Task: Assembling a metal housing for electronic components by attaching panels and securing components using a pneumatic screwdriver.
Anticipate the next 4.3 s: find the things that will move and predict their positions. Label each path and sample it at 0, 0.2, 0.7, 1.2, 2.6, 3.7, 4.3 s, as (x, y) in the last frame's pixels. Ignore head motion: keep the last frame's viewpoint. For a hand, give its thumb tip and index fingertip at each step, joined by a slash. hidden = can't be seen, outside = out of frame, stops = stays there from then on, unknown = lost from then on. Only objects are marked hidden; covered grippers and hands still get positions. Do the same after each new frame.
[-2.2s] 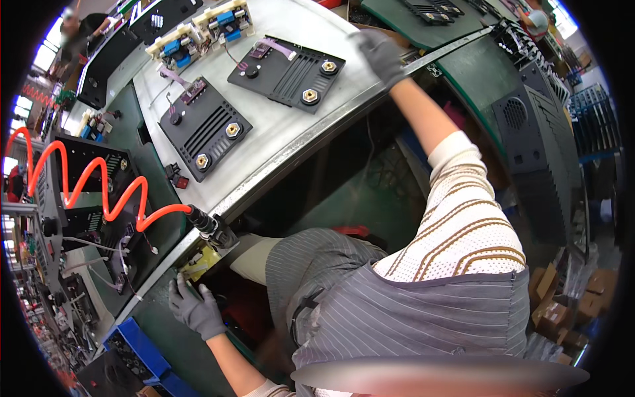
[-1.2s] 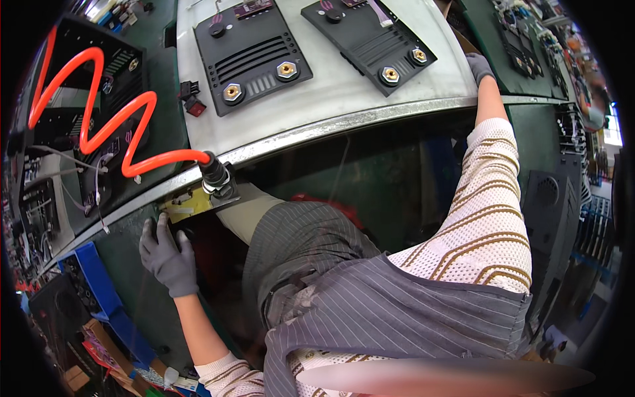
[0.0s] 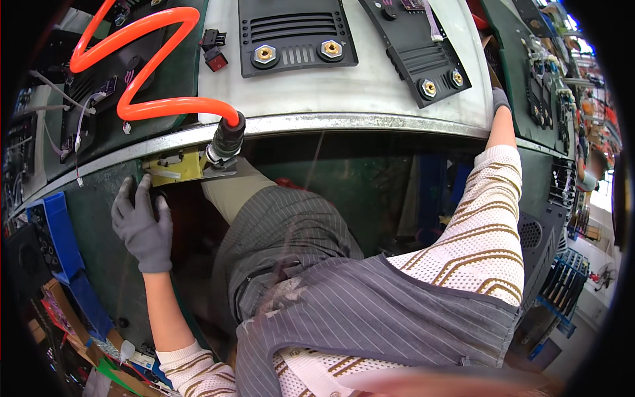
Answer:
black front panel with brass terminals: (419, 48) (419, 48) (397, 35) (391, 37) stops
pink-sleeved metal strip: hidden hidden hidden hidden hidden (48, 313) (118, 254)
pink-sleeved metal strip: hidden hidden hidden hidden hidden (50, 309) (109, 249)
left hand: (157, 199)/(146, 176) (157, 198)/(146, 176) (165, 194)/(150, 175) (99, 263)/(83, 252) (58, 294)/(58, 299) (56, 315)/(57, 304) (110, 278)/(103, 267)
right hand: (487, 87)/(488, 88) (505, 79)/(498, 75) (441, 52)/(436, 42) (457, 50)/(448, 39) (462, 52)/(454, 42) (462, 53)/(457, 41) (465, 48)/(454, 41)

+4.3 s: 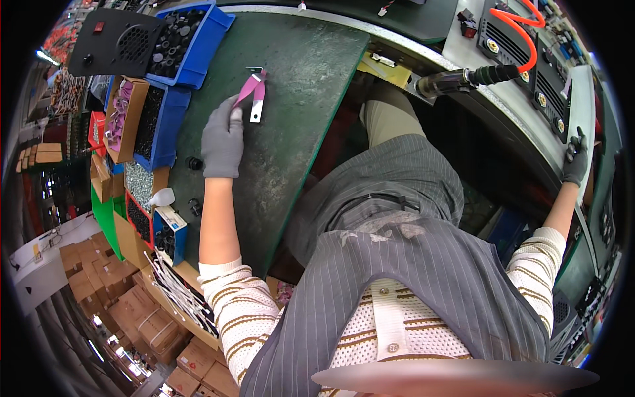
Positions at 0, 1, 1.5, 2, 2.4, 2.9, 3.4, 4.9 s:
black front panel with brass terminals: (553, 97) (553, 97) (556, 103) (556, 91) (543, 77) stops
pink-sleeved metal strip: (258, 97) (262, 93) (262, 93) (262, 93) (262, 93) (262, 93) (261, 92) (210, 95)
pink-sleeved metal strip: (246, 89) hidden hidden hidden hidden (537, 67) stops
left hand: (236, 106)/(233, 95) (542, 125)/(551, 123) (547, 57)/(545, 55) (542, 54)/(541, 50) (547, 97)/(545, 89) (263, 111)/(260, 101) (265, 109)/(252, 106) (128, 105)/(123, 111)
right hand: (583, 135)/(578, 126) (578, 140)/(576, 128) (558, 109)/(560, 95) (532, 83)/(528, 72) (525, 59)/(527, 54) (531, 63)/(535, 66) (529, 67)/(533, 70) (564, 101)/(555, 99)

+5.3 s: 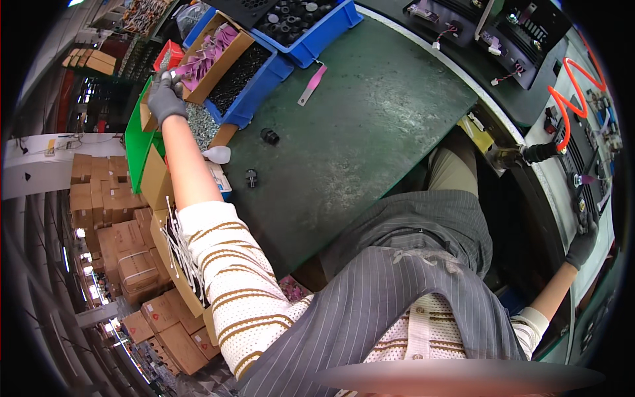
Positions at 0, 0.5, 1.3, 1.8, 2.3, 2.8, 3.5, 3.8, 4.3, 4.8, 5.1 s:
black front panel with brass terminals: (587, 194) (587, 194) (595, 223) (589, 238) (585, 235) (590, 205) stops
pink-sleeved metal strip: (313, 83) (313, 83) (313, 83) (313, 83) (313, 83) (313, 83) (310, 77) (332, 80) (421, 169) (215, 57) hidden
pink-sleeved metal strip: (185, 69) (412, 122) hidden hidden hidden (601, 235) stops
left hand: (167, 73)/(165, 67) (383, 86)/(391, 72) (607, 220)/(608, 214) (608, 230)/(607, 226) (606, 228)/(606, 224) (559, 254)/(567, 253) (307, 87)/(294, 77) (332, 94)/(330, 87) (410, 184)/(419, 172) (215, 69)/(211, 60) (254, 65)/(239, 50)
right hand: (593, 223)/(594, 210) (587, 227)/(591, 213) (592, 242)/(596, 230) (587, 238)/(590, 230) (588, 235)/(592, 234) (590, 237)/(591, 229) (591, 229)/(588, 227) (566, 225)/(565, 229) (507, 212)/(507, 205) (490, 210)/(491, 209) (482, 209)/(483, 210)

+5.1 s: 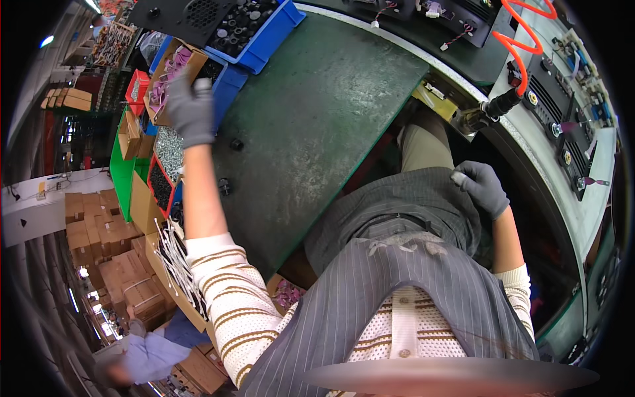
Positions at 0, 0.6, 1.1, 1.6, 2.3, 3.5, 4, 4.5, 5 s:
dark gray vented metal housing: (525, 383) (525, 383) (525, 383) (529, 374) (541, 360) (283, 171) (277, 164) (309, 146) (307, 143)
dark gray vented metal housing: hidden hidden outside (532, 395) (553, 370) (350, 156) (366, 114) (344, 84) (329, 87)
left hand: (208, 81)/(193, 70) (419, 79)/(417, 37) (397, 67)/(404, 32) (394, 60)/(400, 29) (409, 71)/(413, 43) (259, 152)/(275, 128) (214, 166)/(215, 148) (297, 191)/(300, 169) (350, 203)/(329, 166)
right hand: (457, 178)/(459, 179) (510, 207)/(513, 205) (556, 365)/(557, 374) (556, 356)/(565, 362) (574, 332)/(581, 331) (410, 273)/(415, 228) (440, 120)/(422, 116) (395, 87)/(403, 68) (363, 86)/(369, 57)

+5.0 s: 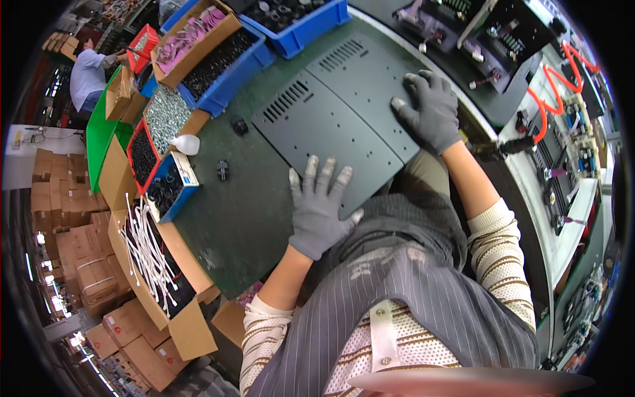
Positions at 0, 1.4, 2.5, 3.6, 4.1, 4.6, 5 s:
handful of black rubber feet: hidden (301, 7) (337, 119) stops
handful of black rubber feet: hidden hidden hidden (293, 5) (318, 38) (362, 83) (365, 96)
left hand: (360, 210)/(349, 169) (370, 212)/(363, 170) (349, 143)/(317, 91) (343, 140)/(343, 125) (344, 143)/(343, 123) (312, 116)/(313, 109) (309, 121)/(308, 110)
right hand: (397, 100)/(409, 75) (307, 8)/outside (356, 132)/(345, 83) (303, 18)/(307, 11) (324, 56)/(315, 42) (367, 95)/(356, 81) (388, 107)/(380, 92)

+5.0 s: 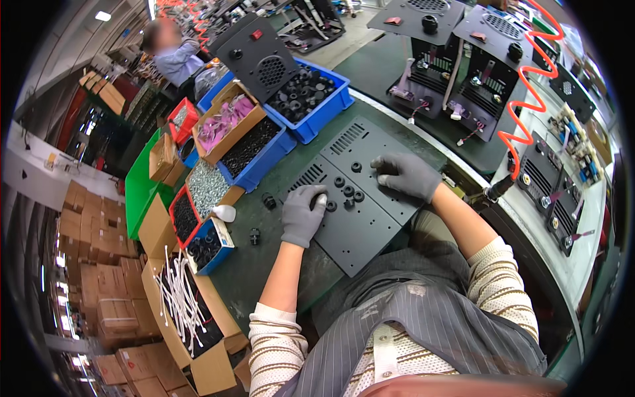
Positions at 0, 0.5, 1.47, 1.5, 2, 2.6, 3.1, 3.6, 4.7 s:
pneumatic screwdriver: (491, 194) (491, 194) (491, 194) (491, 194) (479, 200) (481, 202) (447, 228) (342, 242) (330, 180)
handful of silver screws: hidden hidden hidden hidden (195, 194) (188, 194) (229, 229) (339, 270) hidden
left hand: (324, 197)/(323, 188) (212, 198)/(208, 189) (214, 187)/(210, 184) (213, 187)/(211, 185) (188, 183)/(189, 184) (180, 187)/(179, 178) (217, 212)/(218, 200) (331, 248)/(346, 245) (297, 191)/(289, 181)
right hand: (386, 180)/(380, 167) (454, 214)/(443, 213) (484, 213)/(486, 191) (484, 213)/(485, 191) (482, 216)/(483, 193) (479, 212)/(481, 197) (506, 205)/(471, 144) (370, 206)/(349, 192) (350, 145)/(342, 128)

